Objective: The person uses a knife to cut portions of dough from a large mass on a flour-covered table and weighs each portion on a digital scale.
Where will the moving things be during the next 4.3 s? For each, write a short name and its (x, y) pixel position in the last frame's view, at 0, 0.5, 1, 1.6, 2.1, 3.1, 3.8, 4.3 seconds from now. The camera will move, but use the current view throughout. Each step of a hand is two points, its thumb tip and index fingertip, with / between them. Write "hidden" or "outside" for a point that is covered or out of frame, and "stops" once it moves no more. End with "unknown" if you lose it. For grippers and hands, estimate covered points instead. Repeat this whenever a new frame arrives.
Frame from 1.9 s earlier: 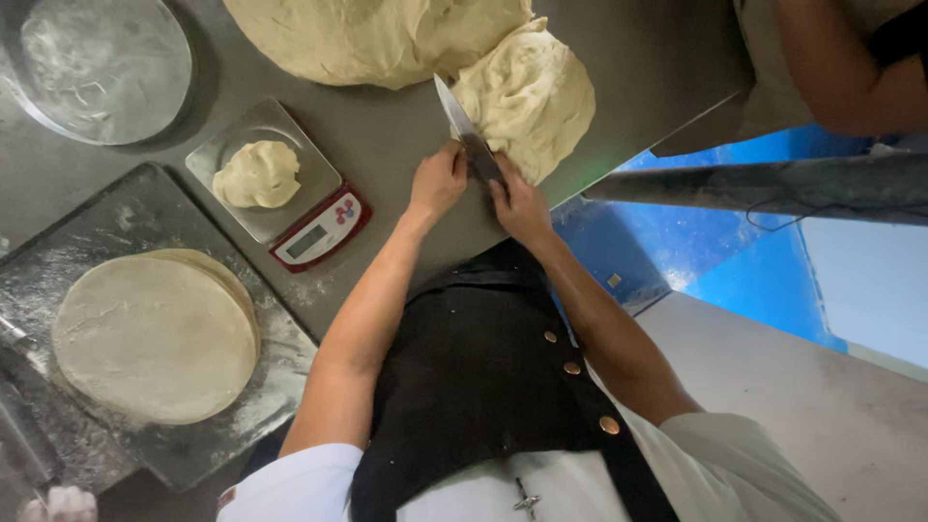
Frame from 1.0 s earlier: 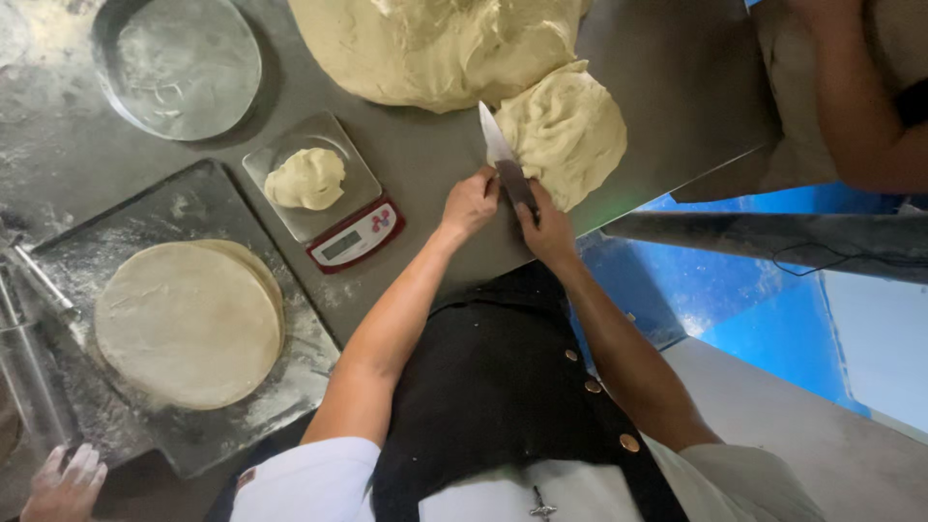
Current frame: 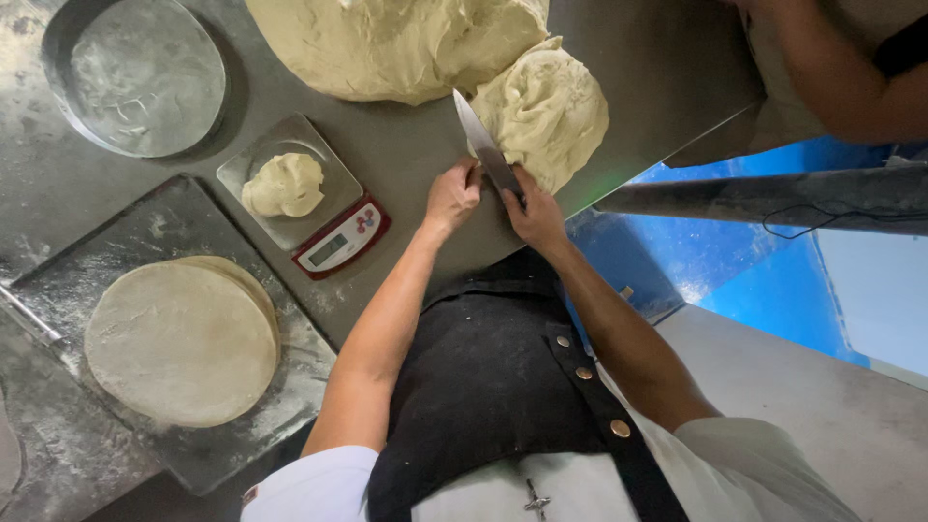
large kitchen knife: (489, 152) (487, 152) (486, 154) (530, 174) (477, 168) (534, 180) (545, 165) (502, 167)
left hand: (476, 171)/(479, 166) (476, 173)/(478, 170) (475, 172)/(476, 166) (496, 146)/(488, 149) (465, 193)/(462, 186) (482, 163)/(476, 162) (479, 166)/(472, 167) (380, 187)/(378, 177)
right hand: (506, 194)/(516, 165) (505, 194)/(515, 164) (503, 194)/(514, 165) (534, 216)/(538, 212) (501, 206)/(508, 206) (523, 210)/(526, 217) (534, 193)/(535, 211) (505, 203)/(506, 211)

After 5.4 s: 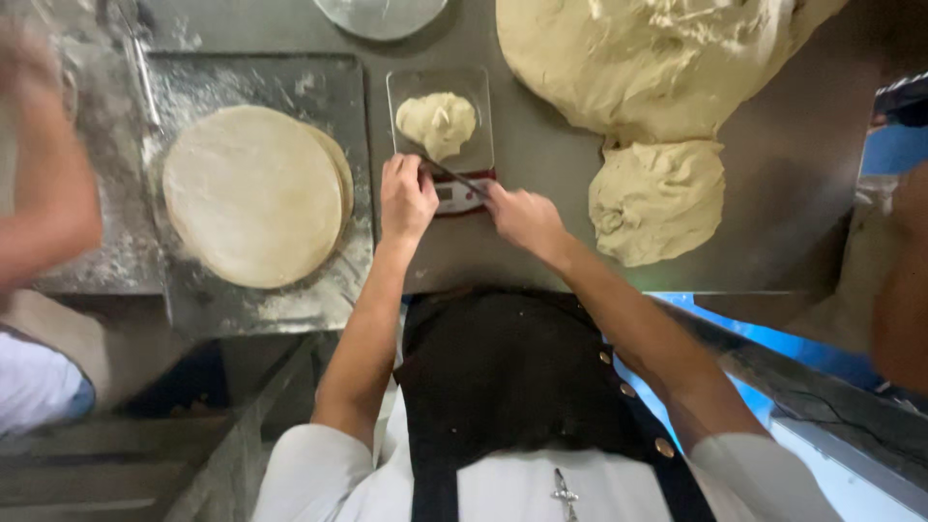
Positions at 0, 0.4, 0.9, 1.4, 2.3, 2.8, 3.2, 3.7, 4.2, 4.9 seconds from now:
large kitchen knife: (457, 178) (641, 193) (697, 187) (692, 178) stops
left hand: (423, 175)/(422, 171) (504, 201)/(499, 180) (621, 222)/(622, 203) (611, 219)/(612, 203) (587, 226)/(602, 197) (588, 224)/(605, 196) (587, 225)/(606, 197) (584, 223)/(605, 196) (583, 224)/(602, 198) (592, 226)/(588, 177)
right hand: (490, 202)/(496, 196) (635, 224)/(634, 232) (673, 210)/(676, 214) (668, 205)/(671, 214) stops

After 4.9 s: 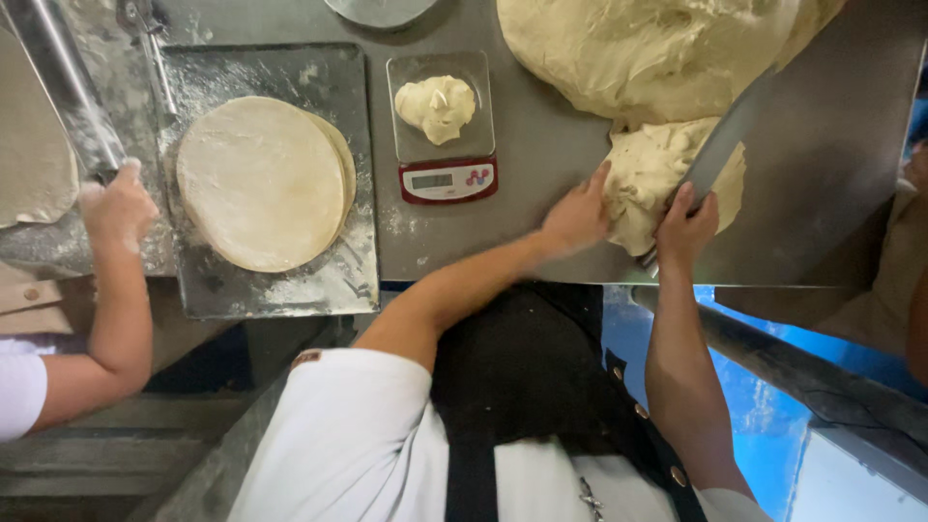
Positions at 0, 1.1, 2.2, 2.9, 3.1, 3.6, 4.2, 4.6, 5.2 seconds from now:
large kitchen knife: (709, 162) (715, 150) (713, 157) (709, 156) (713, 161) (704, 200) (693, 251) (706, 176) (708, 168)
small dough portion: (436, 107) (436, 107) (436, 107) (436, 107) (436, 107) (436, 107) (436, 107) (438, 98) (641, 129)
left hand: (605, 213)/(601, 162) (741, 457)/(809, 410) (561, 226)/(575, 194) (562, 219)/(575, 189) (588, 213)/(588, 194) (693, 182)/(741, 154) (655, 201)/(695, 161) (467, 111)/(442, 76) (611, 65)/(599, 72)
right hand: (686, 184)/(692, 196) (687, 177)/(688, 188) (687, 179)/(688, 194) (688, 177)/(689, 190) (691, 178)/(693, 195) (633, 308)/(623, 319) (661, 271)/(653, 270) (683, 197)/(673, 206) (691, 184)/(683, 196)

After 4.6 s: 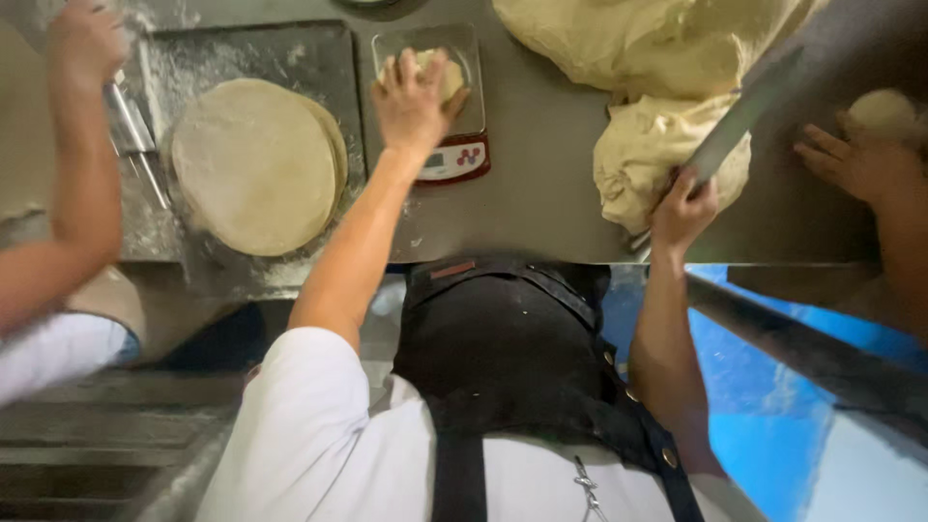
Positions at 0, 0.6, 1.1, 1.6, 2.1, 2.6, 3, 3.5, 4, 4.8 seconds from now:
large kitchen knife: (718, 145) (720, 138) (723, 147) (712, 148) (684, 146) (616, 296) (681, 231) (612, 108) (646, 271) (595, 218)
small dough portion: (432, 75) (639, 95) (832, 113) (832, 113) hidden hidden hidden hidden hidden hidden
medium lump of dough: (670, 160) (670, 160) (670, 160) (668, 157) (673, 171) (646, 181) (659, 162) (661, 160) (680, 172) (678, 163)
left hand: (465, 92)/(438, 57) (613, 34)/(601, 43) (689, 85)/(683, 81) (663, 155)/(684, 110) (619, 165)/(626, 147) (566, 191)/(580, 163) (648, 154)/(632, 103) (579, 162)/(585, 142) (548, 216)/(560, 194) (560, 218)/(562, 198)
right hand: (694, 169)/(684, 179) (702, 155)/(695, 169) (703, 162)/(697, 167) (702, 157)/(691, 166) (679, 168)/(687, 161) (623, 336)/(621, 347) (661, 275)/(662, 284) (627, 155)/(635, 136) (663, 325)/(671, 328) (597, 251)/(604, 253)

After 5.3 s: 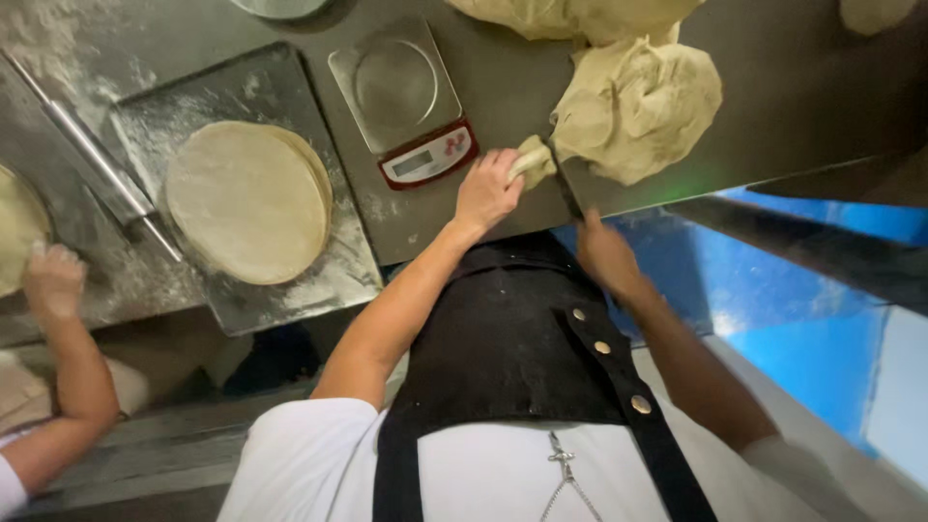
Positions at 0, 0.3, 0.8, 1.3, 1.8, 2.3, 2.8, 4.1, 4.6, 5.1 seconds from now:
large kitchen knife: (567, 191) (593, 192) (636, 95) (670, 81) (659, 85) (547, 109) (421, 135) (628, 47) (646, 37) (642, 36)
small dough portion: (532, 161) (476, 113) (404, 83) (404, 83) (404, 83) (404, 82) (411, 58) stops
left hand: (519, 179)/(516, 158) (458, 122)/(449, 102) (549, 113)/(534, 100) (572, 141)/(565, 123) (384, 115)/(380, 113) (382, 119)/(372, 128) (403, 154)/(404, 152) (595, 201)/(600, 186) (527, 168)/(526, 160) (523, 161)/(522, 157)
right hand: (582, 232)/(590, 230) (614, 233)/(624, 233) (648, 140)/(655, 142) (649, 114)/(641, 131) (642, 111)/(637, 126) (561, 153)/(562, 145) (448, 136)/(442, 111) (629, 88)/(633, 103) (643, 78)/(645, 93) (640, 79)/(646, 92)

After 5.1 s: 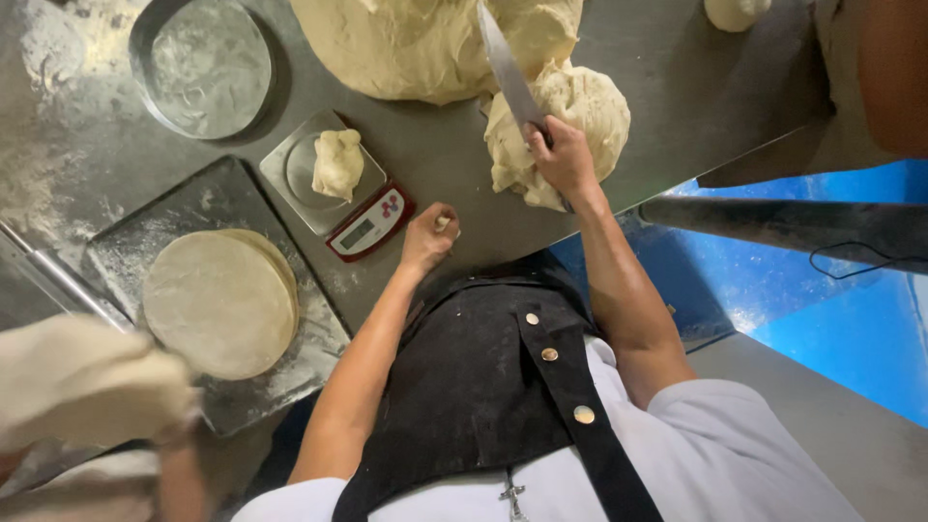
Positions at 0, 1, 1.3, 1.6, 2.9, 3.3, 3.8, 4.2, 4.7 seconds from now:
large kitchen knife: (519, 96) (518, 102) (515, 101) (516, 97) (557, 97) (525, 88) (517, 81) (513, 85) (548, 63)
tiny dough scrap: (444, 223) (448, 227) (448, 227) (446, 225) hidden hidden hidden hidden (462, 171)
left hand: (453, 223)/(454, 218) (453, 223)/(455, 216) (450, 220)/(452, 218) (451, 215)/(450, 212) (437, 200)/(442, 208) (439, 193)/(440, 196) (436, 179)/(434, 184) (441, 173)/(442, 178) (476, 197)/(476, 168)
right hand: (529, 131)/(540, 139) (527, 139)/(541, 149) (525, 136)/(540, 144) (528, 136)/(541, 142) (542, 119)/(557, 106) (516, 104)/(530, 87) (514, 105)/(525, 94) (512, 103)/(513, 88) (554, 100)/(571, 105)

